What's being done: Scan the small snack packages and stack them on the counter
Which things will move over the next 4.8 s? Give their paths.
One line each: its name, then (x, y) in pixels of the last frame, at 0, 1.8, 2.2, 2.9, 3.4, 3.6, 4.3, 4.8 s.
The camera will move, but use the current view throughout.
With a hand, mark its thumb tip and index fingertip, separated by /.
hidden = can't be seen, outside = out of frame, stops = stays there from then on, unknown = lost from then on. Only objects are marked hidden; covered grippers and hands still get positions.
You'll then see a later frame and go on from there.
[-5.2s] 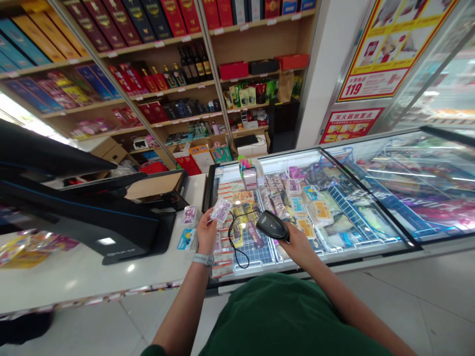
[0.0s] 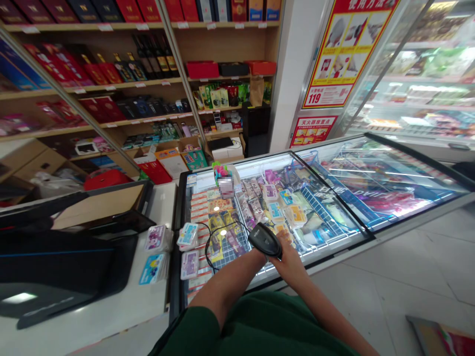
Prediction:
black handheld barcode scanner: (265, 240) (262, 240) (262, 239) (258, 241) (256, 243) (256, 243) (256, 243) (251, 247)
small clear box with yellow label: (286, 235) hidden hidden (233, 233) (223, 237) (223, 235) (218, 232) (220, 231)
right hand: (272, 254)/(270, 237) (270, 253)/(267, 245) (271, 253)/(267, 245) (268, 255)/(265, 246) (265, 256)/(261, 246) (264, 255)/(261, 245) (264, 257)/(261, 246) (260, 260)/(257, 251)

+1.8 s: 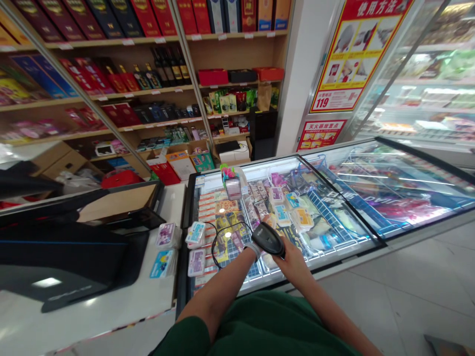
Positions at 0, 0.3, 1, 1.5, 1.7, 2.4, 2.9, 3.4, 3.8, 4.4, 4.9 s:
black handheld barcode scanner: (268, 240) (268, 239) (265, 241) (262, 242) (262, 242) (262, 243) (257, 246) stops
small clear box with yellow label: hidden hidden (240, 232) (231, 235) (230, 234) (225, 230) stops
right hand: (276, 253)/(273, 245) (277, 253)/(273, 245) (274, 255)/(271, 245) (271, 256)/(267, 246) (270, 255)/(268, 245) (270, 257)/(267, 246) (266, 259)/(263, 251) (266, 261)/(260, 250) (266, 261)/(261, 249) (266, 261)/(261, 249) (266, 261)/(257, 247)

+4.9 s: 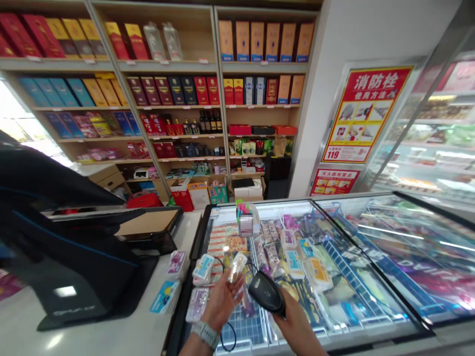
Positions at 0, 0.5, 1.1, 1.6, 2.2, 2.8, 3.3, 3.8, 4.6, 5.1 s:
black handheld barcode scanner: (266, 294) (267, 297) (267, 301) (256, 300) (255, 300) (282, 293) (301, 286) (301, 284) (296, 274) (289, 278)
small clear box with yellow label: (237, 267) (213, 295) (196, 304) stops
small clear box with blue label: (293, 260) (293, 260) (293, 260) (293, 260) (293, 260) (293, 260) (293, 260) (290, 260) (255, 271) (250, 260)
left hand: (230, 272)/(235, 274) (214, 307)/(202, 297) (197, 317)/(182, 312) (197, 314)/(181, 307) (202, 316)/(199, 297) unknown

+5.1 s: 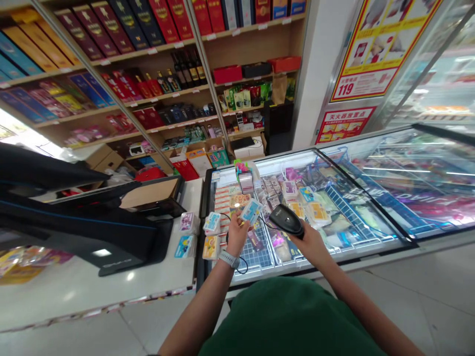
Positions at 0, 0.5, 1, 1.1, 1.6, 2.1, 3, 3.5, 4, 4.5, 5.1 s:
black handheld barcode scanner: (286, 221) (279, 224) (275, 226) (276, 226) (275, 226) (274, 226) (272, 230) (272, 231) (279, 237) (287, 239) (299, 235)
small clear box with blue label: (251, 211) (248, 209) (247, 210) (247, 210) (248, 210) (246, 209) (209, 248) stops
left hand: (251, 221)/(244, 214) (247, 220)/(241, 213) (246, 220)/(240, 213) (246, 220)/(240, 213) (246, 219)/(240, 212) (246, 220)/(239, 213) (209, 256)/(205, 255) unknown
right hand: (290, 233)/(289, 224) (286, 238)/(284, 229) (284, 240)/(281, 231) (284, 240)/(281, 231) (284, 239)/(281, 230) (283, 239)/(279, 229) (278, 241)/(276, 232) (280, 243)/(277, 234) (289, 249)/(285, 240) (298, 251)/(293, 242) (305, 247)/(303, 237)

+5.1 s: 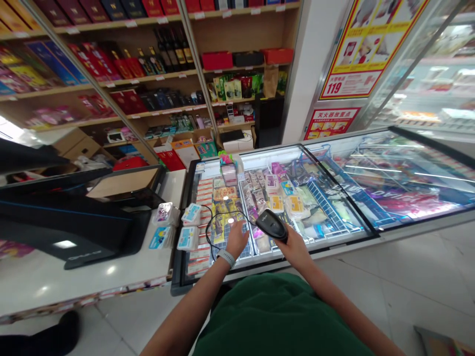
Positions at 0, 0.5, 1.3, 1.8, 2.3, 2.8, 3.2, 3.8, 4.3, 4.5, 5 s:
black handheld barcode scanner: (272, 225) (278, 220) (289, 219) (285, 216) (281, 217) (278, 217) (272, 217) (263, 218) (265, 219) (267, 219) (262, 221)
small clear box with orange-yellow label: (276, 203) (276, 203) (274, 202) (269, 203) (263, 207) (248, 218) (232, 225) (229, 225) (229, 225) (231, 225) (224, 225)
left hand: (247, 231)/(247, 223) (272, 217)/(272, 206) (279, 208)/(282, 203) (275, 212)/(277, 209) (261, 213)/(266, 207) (240, 219)/(244, 212) (228, 226)/(231, 217) (220, 231)/(225, 218) (228, 233)/(226, 215) (229, 235)/(226, 216) (229, 235)/(222, 218)
right hand: (276, 237)/(275, 227) (281, 231)/(281, 226) (289, 226)/(291, 222) (285, 225)/(287, 220) (283, 226)/(285, 220) (280, 226)/(281, 221) (274, 227)/(275, 220) (265, 228)/(266, 222) (268, 230)/(269, 223) (269, 230)/(270, 223) (264, 231)/(266, 226)

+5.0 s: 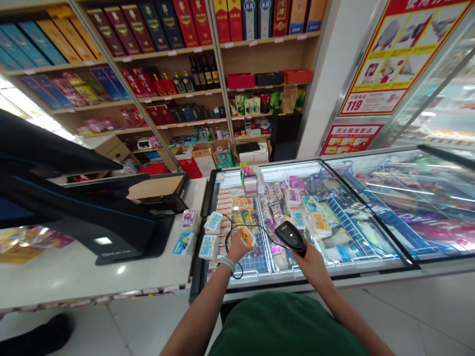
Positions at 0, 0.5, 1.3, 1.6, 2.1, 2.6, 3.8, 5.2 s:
black handheld barcode scanner: (290, 237) (283, 239) (279, 242) (280, 243) (280, 242) (280, 241) (278, 241) (293, 234)
small clear box with orange-yellow label: (246, 236) (242, 234) (240, 229) (241, 229) (240, 227) (229, 234) (210, 245) (210, 242)
left hand: (251, 248)/(244, 229) (240, 248)/(243, 231) (235, 243)/(240, 229) (236, 243)/(241, 226) (236, 243)/(240, 226) (232, 247)/(229, 224) (204, 255)/(214, 234) (254, 242)/(261, 226)
right hand: (294, 248)/(294, 242) (288, 251)/(287, 242) (284, 255)/(279, 245) (285, 255)/(279, 244) (285, 255)/(280, 245) (285, 253)/(281, 242) (284, 253)/(280, 243) (296, 244)/(295, 237)

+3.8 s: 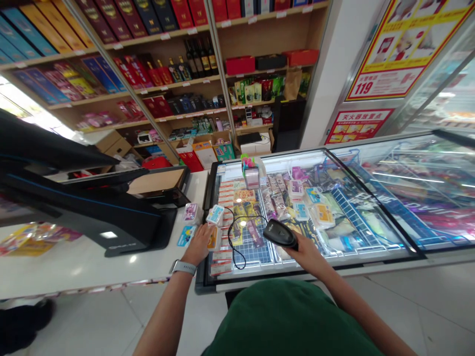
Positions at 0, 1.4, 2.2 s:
black handheld barcode scanner: (280, 234) (296, 227) (306, 227)
left hand: (206, 247)/(216, 227) (256, 234)/(263, 219) (300, 225)/(304, 215)
right hand: (286, 246)/(282, 236) (299, 237)/(298, 230) (308, 237)/(308, 229)

